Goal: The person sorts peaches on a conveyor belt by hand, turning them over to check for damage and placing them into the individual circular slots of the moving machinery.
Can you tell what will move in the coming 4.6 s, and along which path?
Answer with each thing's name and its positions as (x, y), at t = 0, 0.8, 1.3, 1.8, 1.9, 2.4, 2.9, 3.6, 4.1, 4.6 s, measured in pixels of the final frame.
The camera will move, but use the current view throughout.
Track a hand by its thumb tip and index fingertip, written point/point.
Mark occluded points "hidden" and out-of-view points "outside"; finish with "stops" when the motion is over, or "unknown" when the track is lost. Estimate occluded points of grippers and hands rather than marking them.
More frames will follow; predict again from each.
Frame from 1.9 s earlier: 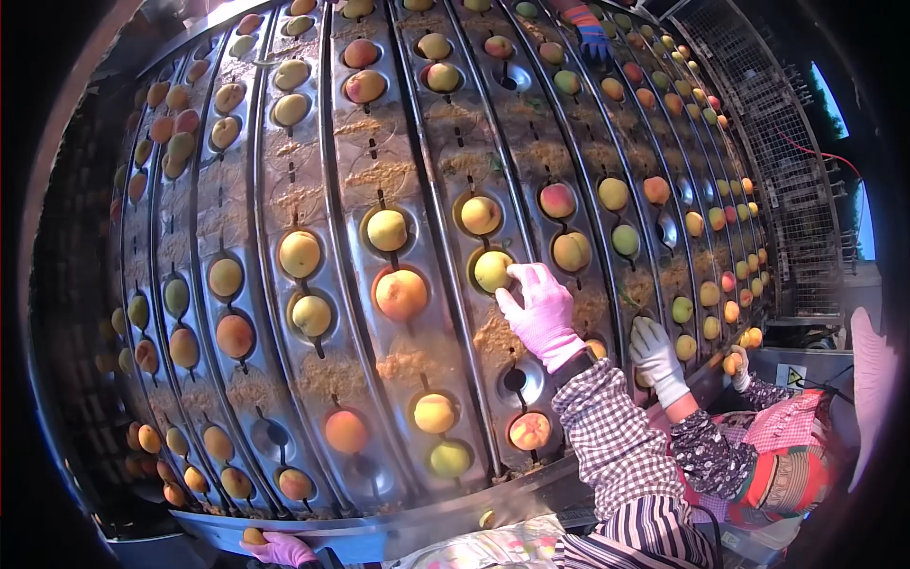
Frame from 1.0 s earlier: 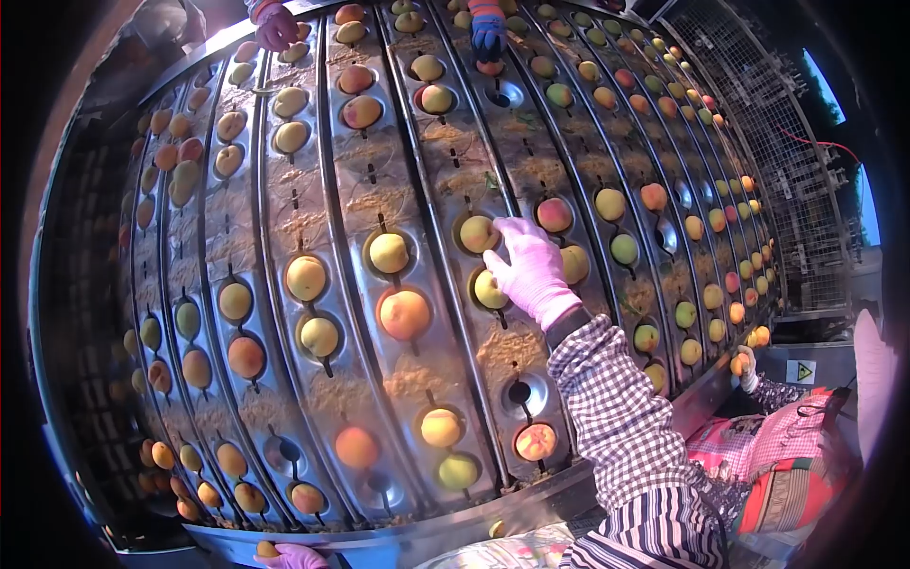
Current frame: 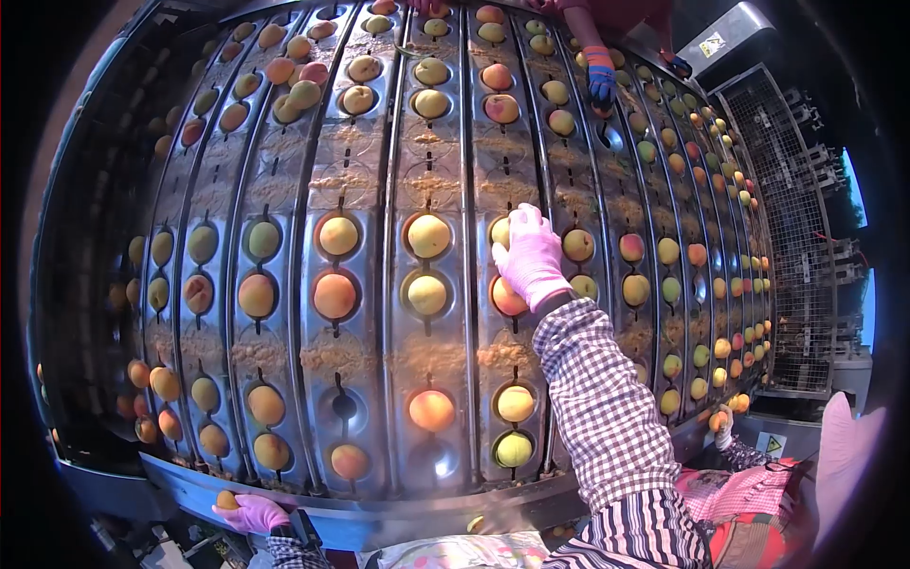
small orange peach: (226, 501) (211, 493) (211, 493) (210, 494) (209, 494) (212, 495) (191, 486) (170, 475) stops
left hand: (233, 498)/(211, 505) (216, 490)/(195, 496) (217, 493)/(197, 498) (215, 492)/(195, 497) (214, 492)/(195, 499) (216, 494)/(197, 500) (196, 484)/(178, 490) (174, 474)/(158, 479) stops
right hand: (498, 245)/(515, 221) (503, 311)/(511, 268) (419, 306)/(431, 271) (422, 251)/(436, 213) (422, 249)/(434, 213) (417, 246)/(436, 213) (416, 249)/(429, 212) (326, 235)/(349, 204) (330, 312)/(314, 269) (246, 310)/(245, 274)

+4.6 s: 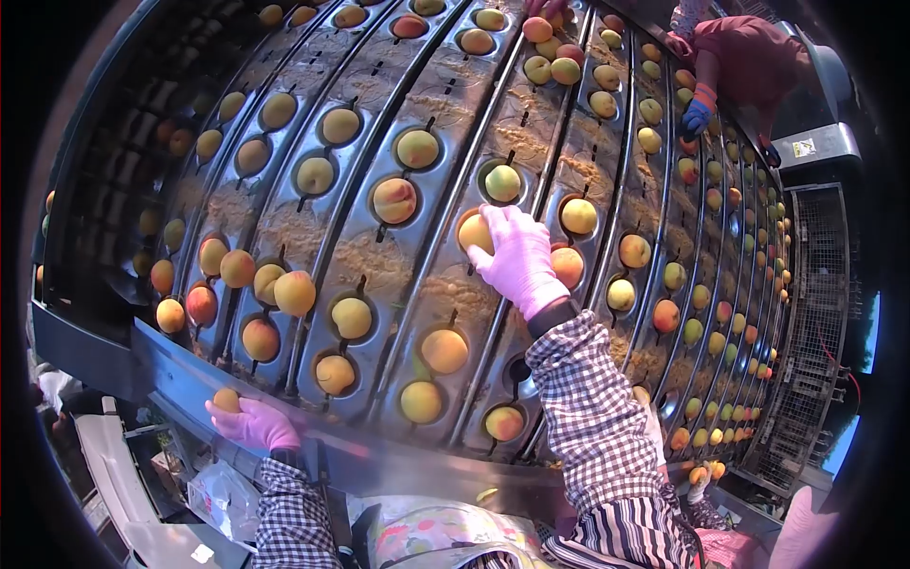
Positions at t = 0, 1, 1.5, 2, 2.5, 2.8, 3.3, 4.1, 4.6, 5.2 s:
small orange peach: (226, 401) (224, 400) (192, 377) (174, 364) (175, 364) (175, 365) (175, 365) (171, 362) (146, 340) (136, 332)
left hand: (235, 402)/(206, 402) (233, 400)/(203, 401) (198, 376)/(173, 377) (182, 364)/(157, 364) (180, 363)/(157, 364) (181, 364)/(158, 364) (182, 364)/(157, 363) (181, 363)/(154, 362) (156, 342)/(131, 338) (145, 334)/(122, 332)
right hand: (475, 249)/(489, 213) (506, 199)/(504, 160) (495, 198)/(507, 163) (464, 182)/(489, 154) (382, 215)/(390, 173) (403, 157)/(416, 126) (416, 159)/(427, 134) (412, 166)/(428, 131) (333, 134)/(322, 101) (326, 136)/(339, 105)

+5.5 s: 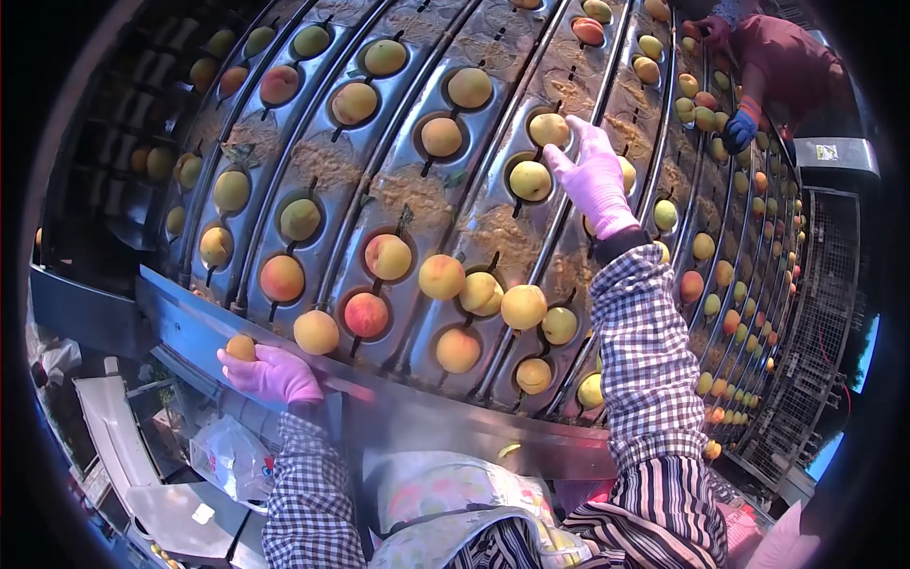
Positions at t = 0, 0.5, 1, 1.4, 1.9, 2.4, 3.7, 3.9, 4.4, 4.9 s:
small orange peach: (240, 349) (241, 348) (237, 357) (232, 334) (208, 303) (195, 308) (219, 318) (219, 322) (217, 323) (211, 318)
bunch of yellow-orange peaches: (482, 292) (478, 298) (439, 273) (481, 480) (466, 534) hidden hidden hidden hidden hidden
left hand: (254, 347)/(217, 350) (253, 346)/(218, 352) (255, 349)/(213, 354) (247, 332)/(215, 333) (226, 302)/(196, 299) (209, 314)/(176, 296) (232, 342)/(204, 307) (229, 344)/(203, 308) (229, 347)/(202, 310) (223, 341)/(196, 305)
right hand: (546, 152)/(569, 120) (487, 329)/(497, 272) (433, 304)/(424, 254) (487, 493)/(496, 455) (485, 540)/(481, 533) (457, 489)/(460, 480) (595, 242)/(629, 216) (598, 228)/(619, 212) (614, 177)/(634, 158) (598, 153)/(620, 132)

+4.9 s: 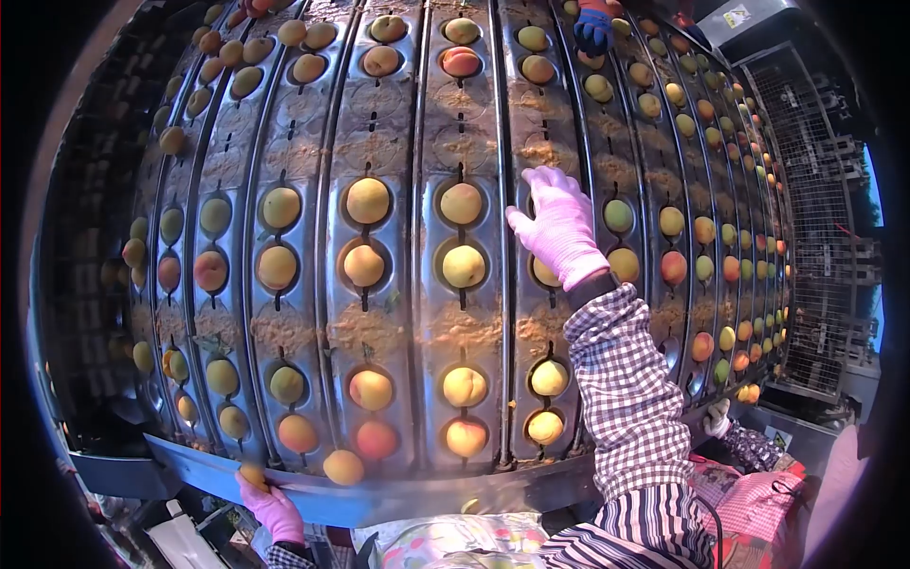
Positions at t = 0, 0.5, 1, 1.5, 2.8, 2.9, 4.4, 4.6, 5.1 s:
small orange peach: (252, 475) (218, 468) (211, 464) (211, 464) (211, 463) (210, 462) (171, 446) stops
pale yellow-green peach: (464, 266) (464, 266) (464, 266) (464, 266) (456, 264) (455, 265) (393, 271) stops
left hand: (270, 489)/(235, 470) (232, 480)/(201, 460) (225, 475)/(194, 456) (225, 478)/(195, 455) (223, 474)/(193, 454) (223, 474)/(193, 455) (183, 460)/(157, 439) stops
right hand: (515, 210)/(530, 174) (460, 221)/(487, 190) (474, 207)/(495, 190) (474, 204)/(492, 182) (453, 278)/(471, 247) (450, 282)/(464, 249) (300, 217)/(323, 178) (256, 274)/(269, 252) (263, 281)/(273, 240)

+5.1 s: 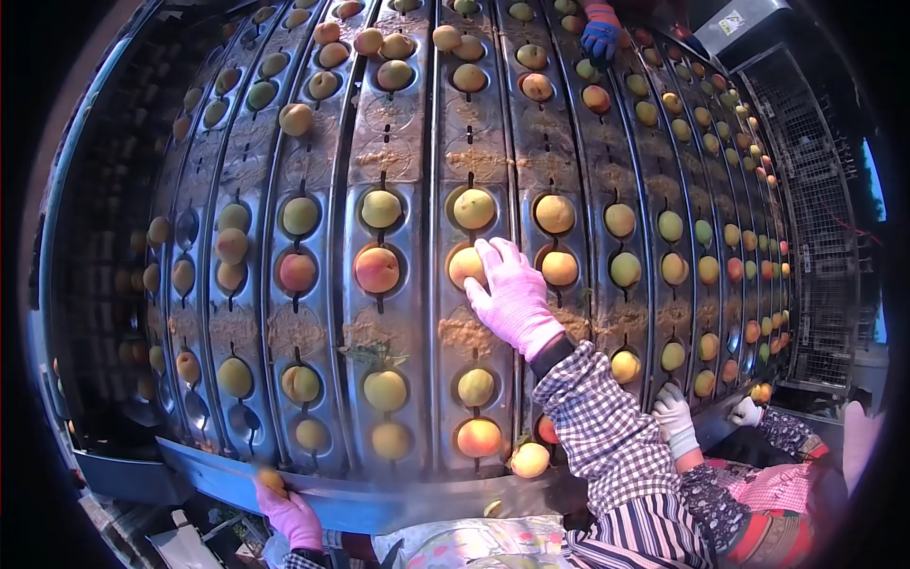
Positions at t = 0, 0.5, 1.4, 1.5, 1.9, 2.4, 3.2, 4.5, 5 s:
small orange peach: (270, 482) (271, 481) (237, 472) (230, 469) (220, 465) (218, 465) (218, 465) (192, 456) (182, 452)
left hand: (287, 497)/(252, 476) (289, 495)/(253, 476) (252, 485)/(220, 465) (244, 482)/(213, 462) (232, 480)/(202, 458) (233, 480)/(202, 458) (235, 481)/(202, 459) (203, 470)/(177, 451) (192, 463)/(169, 444)
right hand: (471, 280)/(483, 240) (467, 224)/(475, 188) (369, 295)/(384, 244) (363, 291)/(375, 244) (444, 280)/(475, 238) (393, 245)/(399, 204) (276, 219)/(295, 193) (283, 287)/(285, 257) (228, 269)/(227, 226)

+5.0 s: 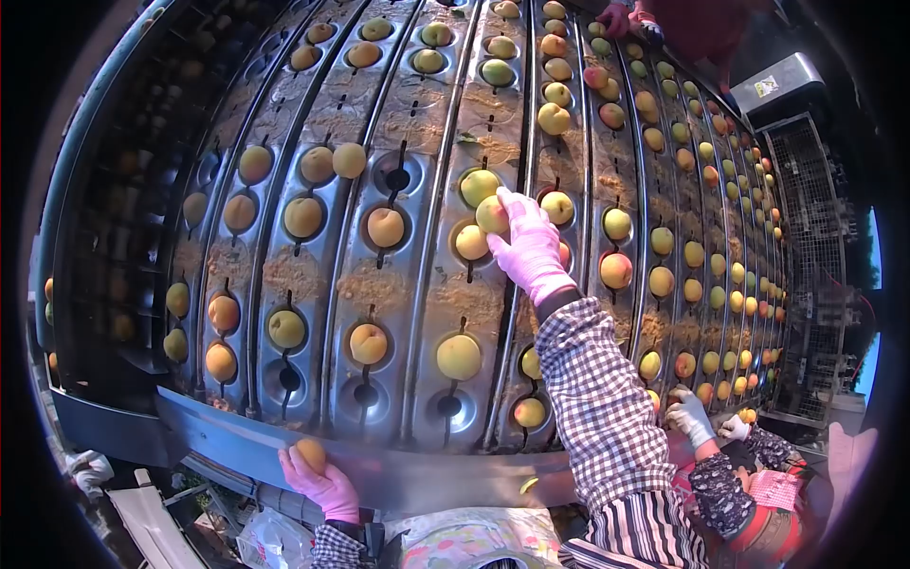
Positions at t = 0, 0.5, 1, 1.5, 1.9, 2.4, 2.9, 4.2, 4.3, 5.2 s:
small orange peach: (309, 455) (315, 444) (507, 510) (520, 513) (523, 511) (511, 510) (371, 461) hidden hidden hidden
yellow-green peach with pink blush: (495, 215) (485, 433) (554, 516) (572, 541) (582, 534) hidden hidden hidden hidden hidden
creased yellow peach: (533, 363) (533, 363) (533, 363) (533, 363) (533, 363) (533, 363) (533, 363) (535, 357) (534, 355) (586, 459)
left hand: (320, 467)/(290, 447) (333, 462)/(313, 428) (504, 523)/(517, 498) (521, 524)/(526, 504) (525, 523)/(526, 501) (513, 522)/(514, 499) (375, 475)/(379, 449) (450, 401)/(451, 354) (460, 391)/(462, 343) (456, 381)/(479, 338)
right hand: (491, 238)/(505, 193) (513, 444)/(473, 415) (569, 526)/(556, 509) (582, 548)/(574, 537) (594, 536)/(588, 531) (575, 530)/(564, 519) (484, 478)/(500, 460) (520, 365)/(549, 347) (525, 362)/(545, 351) (581, 467)/(603, 459)

